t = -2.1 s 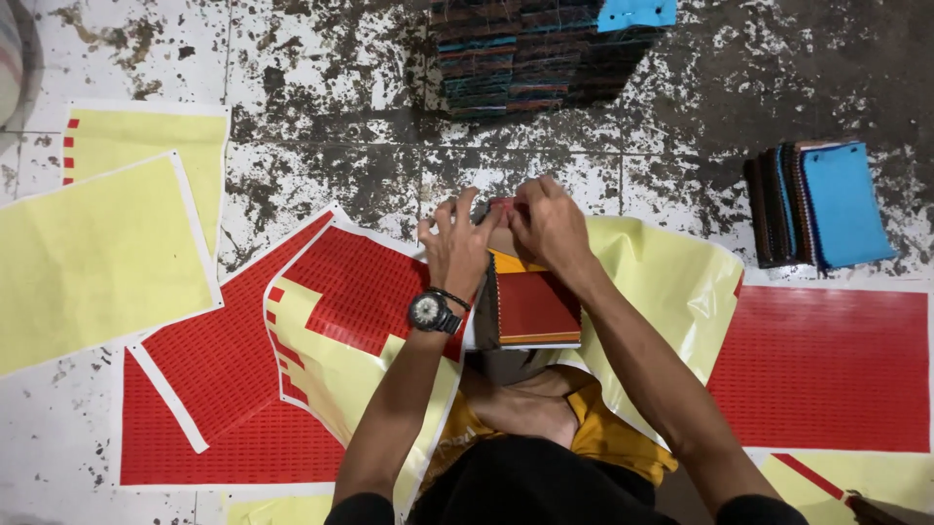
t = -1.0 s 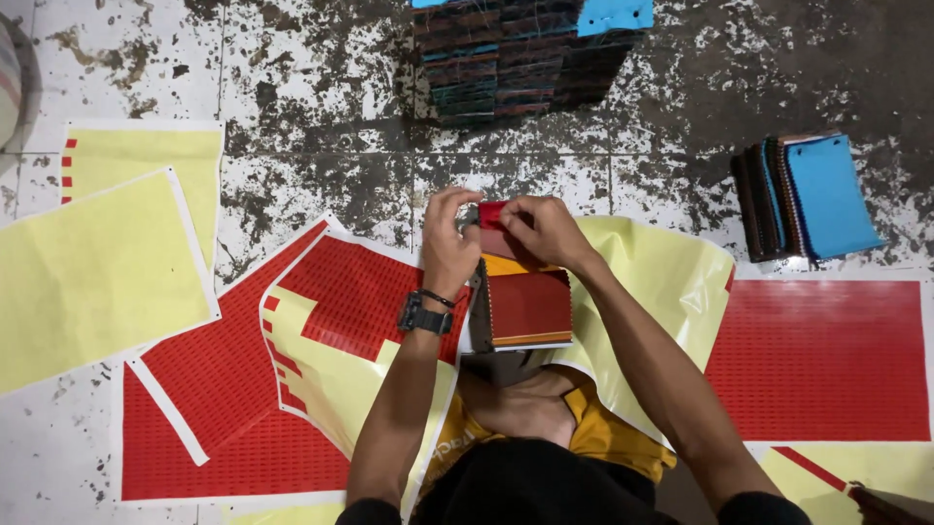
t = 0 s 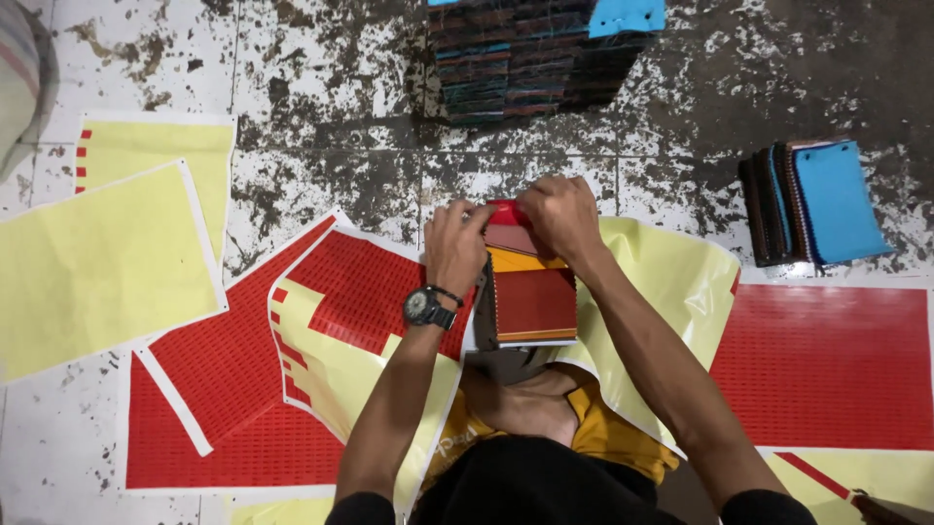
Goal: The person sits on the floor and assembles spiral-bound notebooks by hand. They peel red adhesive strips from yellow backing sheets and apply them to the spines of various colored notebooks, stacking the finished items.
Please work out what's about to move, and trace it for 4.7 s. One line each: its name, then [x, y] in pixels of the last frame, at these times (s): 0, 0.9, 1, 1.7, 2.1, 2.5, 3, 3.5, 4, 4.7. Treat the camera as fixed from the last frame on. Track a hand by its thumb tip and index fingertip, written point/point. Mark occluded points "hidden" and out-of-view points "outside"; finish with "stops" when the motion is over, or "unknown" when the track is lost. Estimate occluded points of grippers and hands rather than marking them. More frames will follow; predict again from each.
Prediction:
small red adhesive label: hidden [498, 236] [499, 235] [495, 205] [491, 203] hidden hidden hidden hidden hidden
left hand: [472, 230]/[491, 207] [496, 189]/[506, 188] [489, 190]/[488, 184] [467, 220]/[479, 213] [477, 217]/[491, 206] [466, 224]/[481, 204] [486, 182]/[501, 181] [455, 203]/[459, 192] [457, 222]/[471, 216] [464, 222]/[481, 207]
right hand: [521, 205]/[527, 206] [510, 243]/[506, 240] [511, 245]/[507, 243] [510, 213]/[512, 213] [505, 210]/[507, 205] [507, 200]/[515, 205] [506, 247]/[498, 244] [513, 215]/[510, 220] [499, 208]/[495, 211] [504, 205]/[501, 198]

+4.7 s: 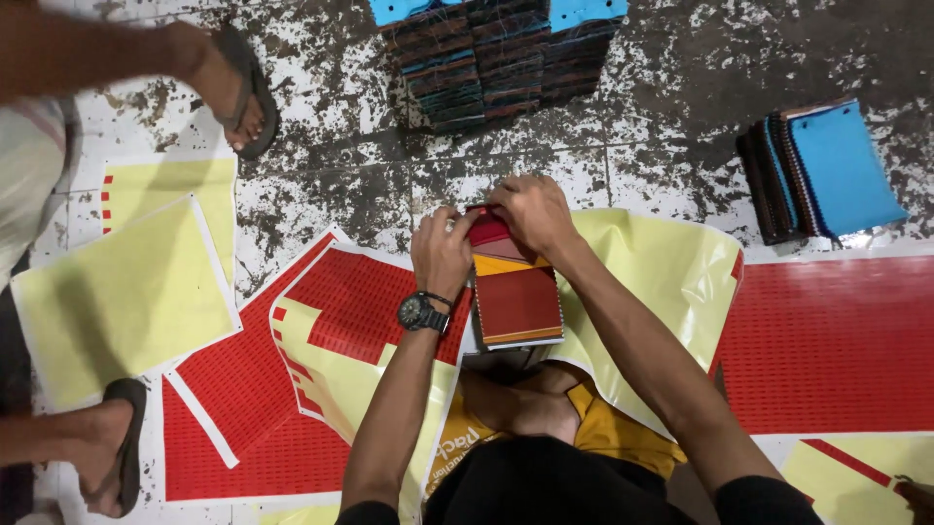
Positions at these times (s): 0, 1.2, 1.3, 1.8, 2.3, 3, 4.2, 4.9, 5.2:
multicolored fabric swatch book: [514, 277] [512, 270] [513, 270] [507, 266] [510, 265] [539, 257] stops
curled yellow backing sheet with a narrow strip of red labels: [655, 305] [655, 305] [655, 305] [655, 305] [655, 305] [652, 295] [632, 351] stops
left hand: [459, 229]/[474, 213] [458, 209]/[465, 228] [455, 205]/[471, 211] [482, 229]/[491, 223] [481, 231]/[487, 222] [636, 283]/[659, 267] [693, 311]/[701, 294] [698, 306]/[698, 284] [710, 307]/[706, 264]
right hand: [497, 209]/[494, 202] [502, 257]/[495, 215] [507, 237]/[495, 204] [529, 302]/[514, 296] [523, 325]/[510, 308] [733, 295]/[750, 291] [698, 300]/[708, 305] [707, 301]/[717, 303] [706, 312]/[715, 304]

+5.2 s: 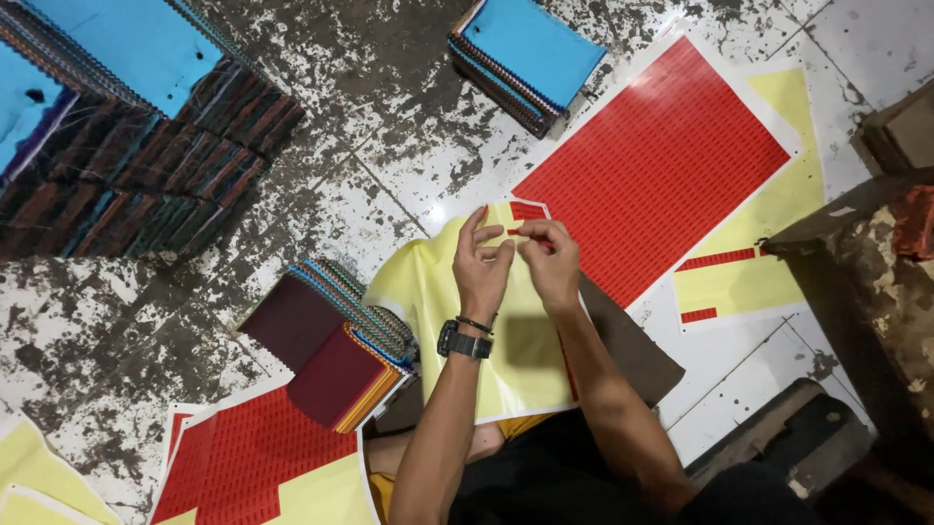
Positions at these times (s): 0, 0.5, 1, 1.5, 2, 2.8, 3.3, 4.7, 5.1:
multicolored fabric swatch book: [327, 343] [327, 343] [327, 343] [327, 343] [327, 343] [327, 343] [327, 343] [312, 363] [332, 351]
curled yellow backing sheet with a narrow strip of red labels: [489, 315] [490, 315] [492, 317] [484, 311] [486, 318] [484, 312] [484, 306] [482, 297] [482, 297]
small red adhesive label: hidden hidden hidden hidden hidden hidden [508, 219] [224, 358] [239, 343]
small red adhesive label: hidden hidden hidden hidden [519, 213] [511, 230] [485, 249] hidden hidden
small red adhesive label: hidden [510, 212] [515, 215] [509, 232] [480, 232] [493, 216] [458, 228] hidden hidden
small red adhesive label: [512, 232] [481, 231] [474, 232] [475, 199] [471, 209] [468, 199] [432, 208] hidden hidden
left hand: [509, 246]/[482, 211] [505, 249]/[465, 215] [510, 258]/[470, 219] [511, 238]/[471, 194] [511, 248]/[471, 206] [518, 235]/[468, 199] [484, 249]/[432, 210] [232, 392]/[227, 378] [240, 382]/[241, 365]
right hand: [518, 245]/[520, 232] [504, 226]/[514, 220] [512, 231]/[526, 222] [525, 247]/[514, 231] [515, 225]/[526, 215] [531, 250]/[517, 234] [512, 224]/[512, 221] [234, 357]/[234, 352] [246, 341]/[249, 339]

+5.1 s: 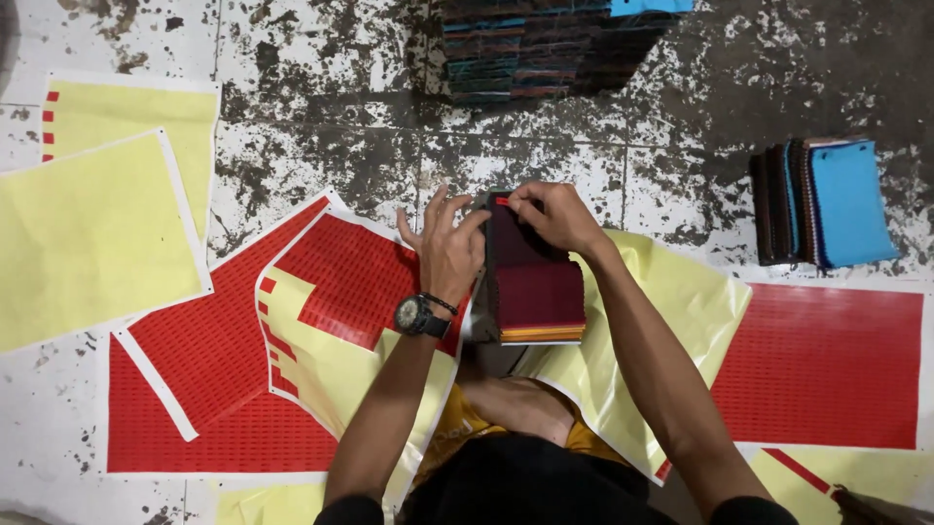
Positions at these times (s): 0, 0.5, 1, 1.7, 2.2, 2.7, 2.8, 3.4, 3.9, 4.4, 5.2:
left hand: [470, 226]/[486, 216] [481, 213]/[497, 205] [468, 223]/[474, 183] [480, 230]/[491, 194] [482, 230]/[494, 195] [490, 234]/[493, 183] [493, 235]/[487, 176] [477, 223]/[498, 206] [483, 217]/[499, 205] [469, 216]/[477, 168] [473, 226]/[492, 187]
right hand: [515, 206]/[511, 206] [523, 202]/[521, 180] [522, 193]/[535, 197] [525, 225]/[517, 213] [515, 217]/[512, 211] [518, 212]/[516, 210] [520, 208]/[518, 207] [518, 205]/[519, 206] [532, 195]/[529, 187] [528, 235]/[527, 226] [523, 208]/[519, 205]

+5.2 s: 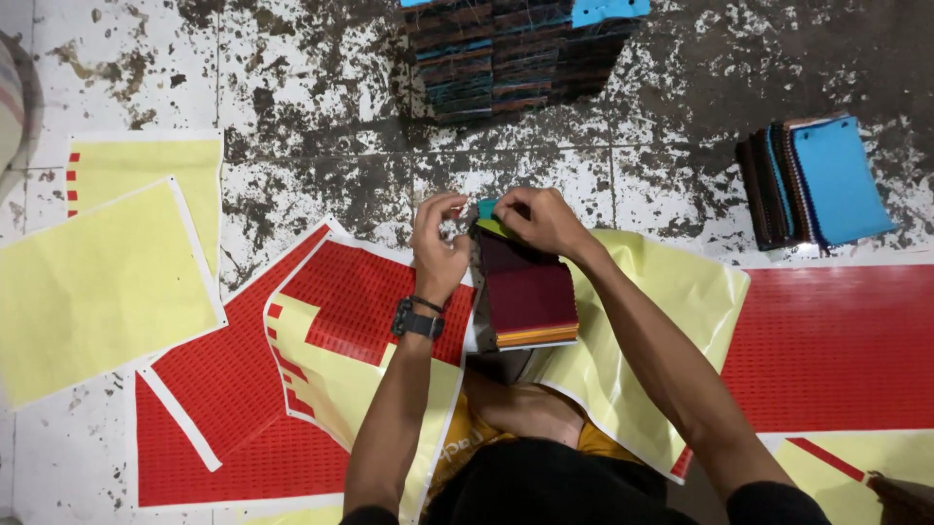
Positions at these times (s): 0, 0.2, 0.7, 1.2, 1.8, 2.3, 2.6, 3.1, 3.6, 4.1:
left hand: [454, 237]/[467, 199] [465, 233]/[474, 191] [473, 233]/[476, 187] [464, 223]/[484, 211] [464, 222]/[482, 210] [464, 228]/[463, 184] [469, 231]/[472, 185] [459, 233]/[476, 218] [472, 225]/[491, 213] [454, 206]/[462, 193]
right hand: [501, 216]/[496, 213] [499, 223]/[493, 215] [498, 218]/[497, 214] [503, 215]/[498, 213] [501, 202]/[512, 211] [499, 228]/[495, 221] [499, 223]/[496, 220] [502, 214]/[502, 215] [514, 207]/[515, 193] [515, 241]/[515, 236]

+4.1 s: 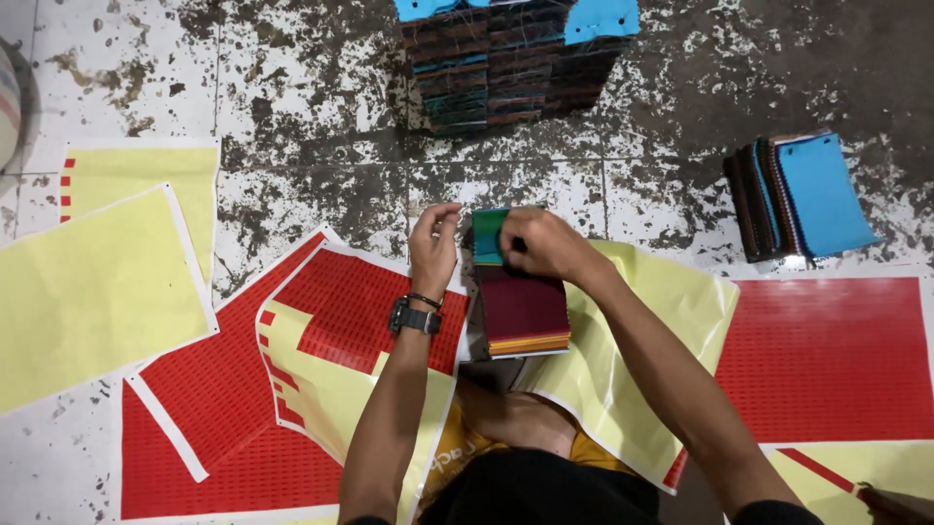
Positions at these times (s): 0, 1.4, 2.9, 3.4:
left hand: [452, 220]/[460, 207] [467, 248]/[483, 229] [462, 213]/[473, 226] [482, 255]/[478, 233]
right hand: [513, 254]/[513, 249] [497, 232]/[495, 232] [509, 242]/[499, 223] [518, 269]/[508, 265]

